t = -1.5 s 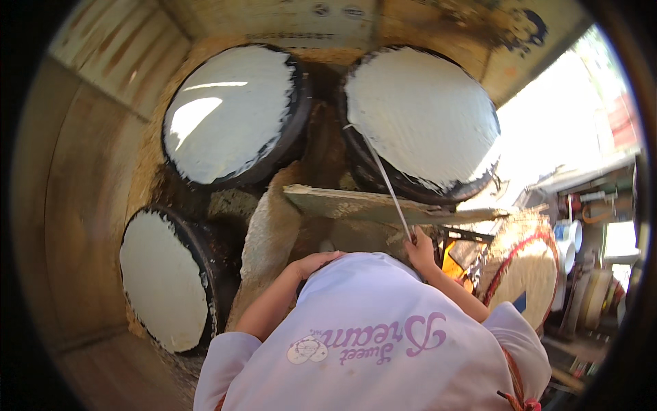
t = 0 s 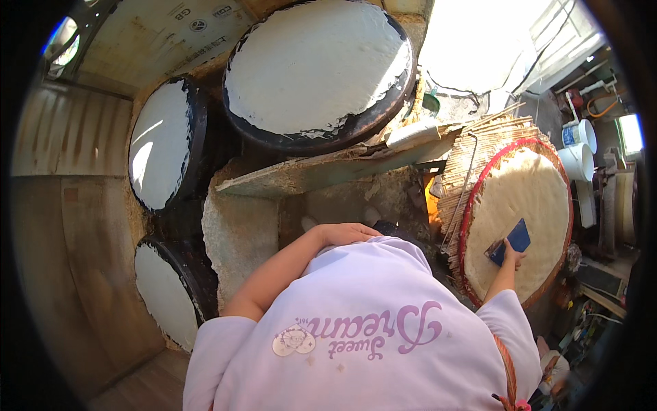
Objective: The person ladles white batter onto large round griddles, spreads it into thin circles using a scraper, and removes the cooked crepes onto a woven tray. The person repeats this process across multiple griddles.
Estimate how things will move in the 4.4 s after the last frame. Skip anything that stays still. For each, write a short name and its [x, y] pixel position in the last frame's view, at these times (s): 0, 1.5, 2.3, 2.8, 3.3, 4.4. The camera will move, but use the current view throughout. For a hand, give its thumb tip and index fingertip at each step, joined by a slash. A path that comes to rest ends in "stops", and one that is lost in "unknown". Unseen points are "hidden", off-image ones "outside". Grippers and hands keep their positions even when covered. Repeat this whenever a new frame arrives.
blue scraper with metal edge: [510, 241] [374, 143] [396, 131] [185, 259] [189, 272] hidden
left hand: [375, 239]/[384, 240] [300, 241]/[313, 246] [313, 226]/[319, 221] [292, 180]/[295, 176] [296, 214]/[293, 219] [297, 221]/[296, 222]
right hand: [505, 240]/[526, 256] [385, 150]/[401, 135] [411, 120]/[429, 115] [342, 170]/[356, 156] [262, 256]/[242, 256] [252, 270]/[241, 265]

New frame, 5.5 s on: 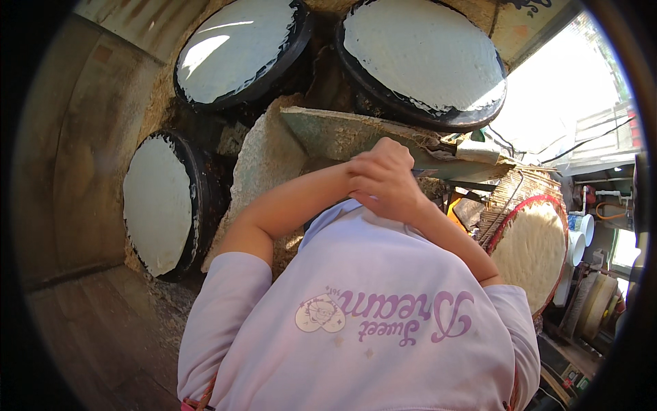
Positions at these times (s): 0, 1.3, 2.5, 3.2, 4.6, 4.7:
blue scraper with metal edge: hidden [415, 139] [409, 147] [408, 152] [410, 159] [410, 159]
left hand: [398, 177]/[389, 170] [367, 144]/[368, 128] [365, 141]/[362, 136] [362, 144]/[363, 138] [369, 141]/[371, 140] [369, 141]/[370, 139]
right hand: [359, 191]/[351, 186] [412, 165]/[415, 151] [401, 177]/[409, 170] [402, 181]/[408, 184] [406, 188]/[410, 189] [406, 188]/[410, 189]

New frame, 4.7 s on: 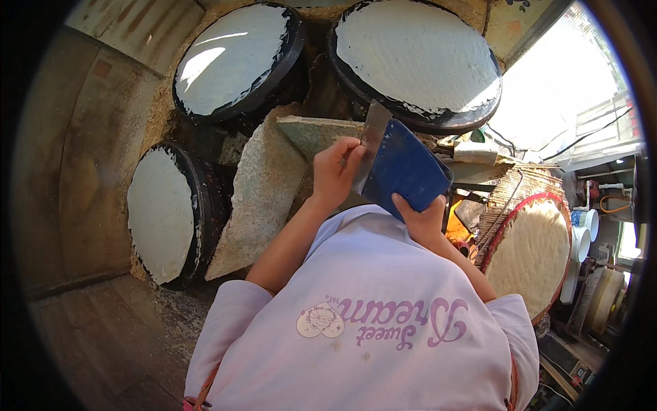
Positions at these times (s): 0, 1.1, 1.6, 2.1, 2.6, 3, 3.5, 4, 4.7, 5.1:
blue scraper with metal edge: [401, 164] [418, 162] [392, 165] [303, 185] [258, 186] [213, 163] [165, 140] [209, 165] [208, 204] [194, 178]
left hand: [359, 148]/[360, 147] [375, 164]/[373, 159] [356, 180]/[351, 175] [271, 213]/[270, 214] [216, 271]/[214, 273] [230, 265]/[235, 266] [228, 262]/[231, 262] [229, 267]/[232, 268] [214, 260]/[214, 262] [179, 202]/[178, 204]
right hand: [398, 194]/[402, 195] [419, 191]/[422, 191] [400, 188]/[403, 185] [319, 197]/[324, 192] [259, 180]/[263, 175] [216, 160]/[218, 150] [164, 140]/[168, 132] [205, 159]/[206, 154] [217, 187]/[206, 200] [205, 161]/[191, 175]

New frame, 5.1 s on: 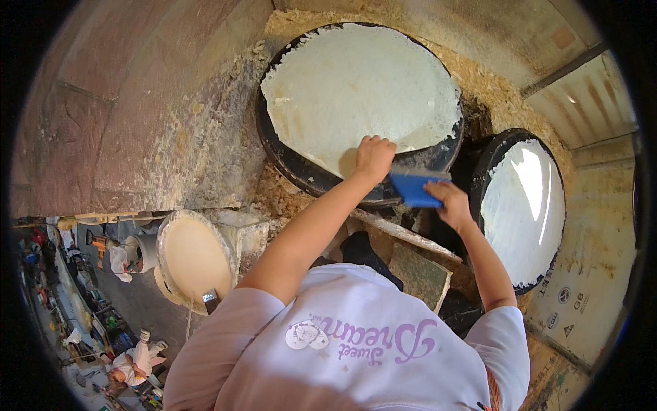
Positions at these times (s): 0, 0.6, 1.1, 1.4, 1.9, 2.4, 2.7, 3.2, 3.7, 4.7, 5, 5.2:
blue scraper with metal edge: [418, 186] [423, 160] [376, 182] [441, 112] [309, 162] [467, 119] hidden hidden hidden [421, 158] [433, 143] [381, 206]
large round crepe: [359, 95] [355, 87] [356, 79] [358, 72] [355, 72] [345, 66] [348, 56] [341, 50] [389, 6] [343, 87] [341, 84] [349, 88]
left hand: [390, 156]/[388, 152] [393, 146]/[394, 144] [392, 123]/[391, 120] [390, 111]/[390, 108] [402, 119]/[402, 116] [386, 104]/[386, 103] [395, 90]/[397, 86] [424, 83]/[421, 80] outside [357, 142]/[362, 129] [348, 137]/[350, 126] [363, 142]/[368, 136]
right hand: [435, 208]/[424, 187] [445, 174]/[439, 155] [381, 163]/[393, 148] [442, 122]/[452, 123] [330, 166]/[322, 155] [466, 120]/[471, 113] [368, 112]/[367, 108] [391, 92]/[391, 85] [294, 139]/[287, 132] [443, 180]/[436, 167] [452, 166]/[448, 153] [400, 216]/[395, 197]

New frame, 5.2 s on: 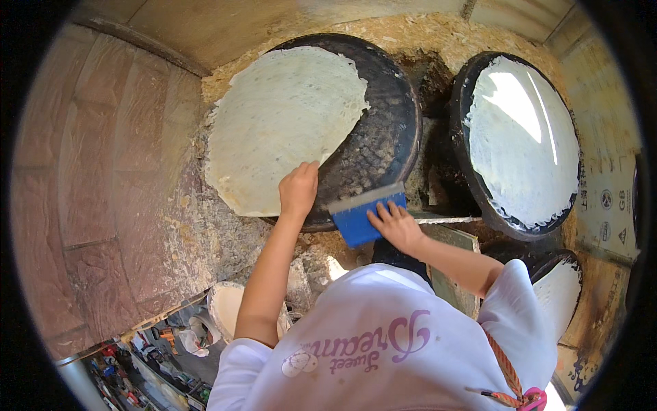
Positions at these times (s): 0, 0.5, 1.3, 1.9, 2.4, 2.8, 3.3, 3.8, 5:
blue scraper with metal edge: [366, 215] [474, 151] [461, 185] [401, 198] [491, 385] outside outside outside hidden
large round crepe: [282, 125] [295, 110] [340, 136] [309, 169] [473, 272] [425, 402] [390, 406] [388, 410] hidden
left hand: [315, 171]/[316, 163] [259, 21]/[256, 11] [275, 193]/[273, 195] [250, 236]/[254, 234] [378, 272]/[384, 268] [433, 380]/[436, 375] [405, 399]/[407, 394] [416, 390]/[424, 383] [280, 371]/[278, 372]
right hand: [390, 214]/[375, 201] [474, 165]/[486, 155] [461, 198]/[461, 194] [398, 216]/[398, 206] [478, 393]/[486, 380] outside outside outside [287, 354]/[290, 351]

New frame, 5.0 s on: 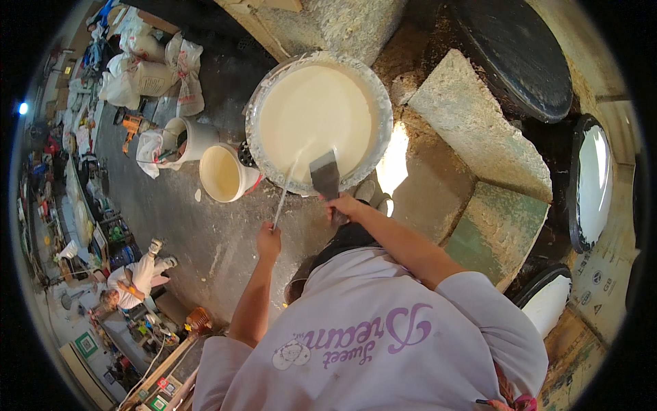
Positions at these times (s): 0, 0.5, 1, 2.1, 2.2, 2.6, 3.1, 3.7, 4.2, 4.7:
long-handled metal ladle: [286, 185] [315, 157] [331, 182] [522, 45] [530, 44] [542, 43] [364, 59] [297, 152] [310, 135] [313, 128]
dark-handled flat batter spreader: [326, 179] [388, 153] [405, 142] [521, 111] [533, 107] [526, 100] [525, 89] [536, 81] [506, 75] [527, 78]
left hand: [280, 228]/[273, 228] [295, 215]/[292, 208] [296, 234]/[306, 239] [491, 70]/[481, 64] [497, 67]/[488, 60] [517, 61]/[522, 71] [320, 96]/[308, 113] [267, 163]/[260, 175] [292, 140]/[287, 151] [297, 135]/[291, 141]
right hand: [324, 203]/[321, 204] [422, 171]/[428, 147] [432, 164]/[432, 140] [528, 141]/[535, 132] [535, 140]/[544, 129] [533, 134]/[540, 122] [537, 126]/[543, 114] [543, 115]/[548, 106] [525, 109]/[528, 98] [539, 105]/[537, 103]

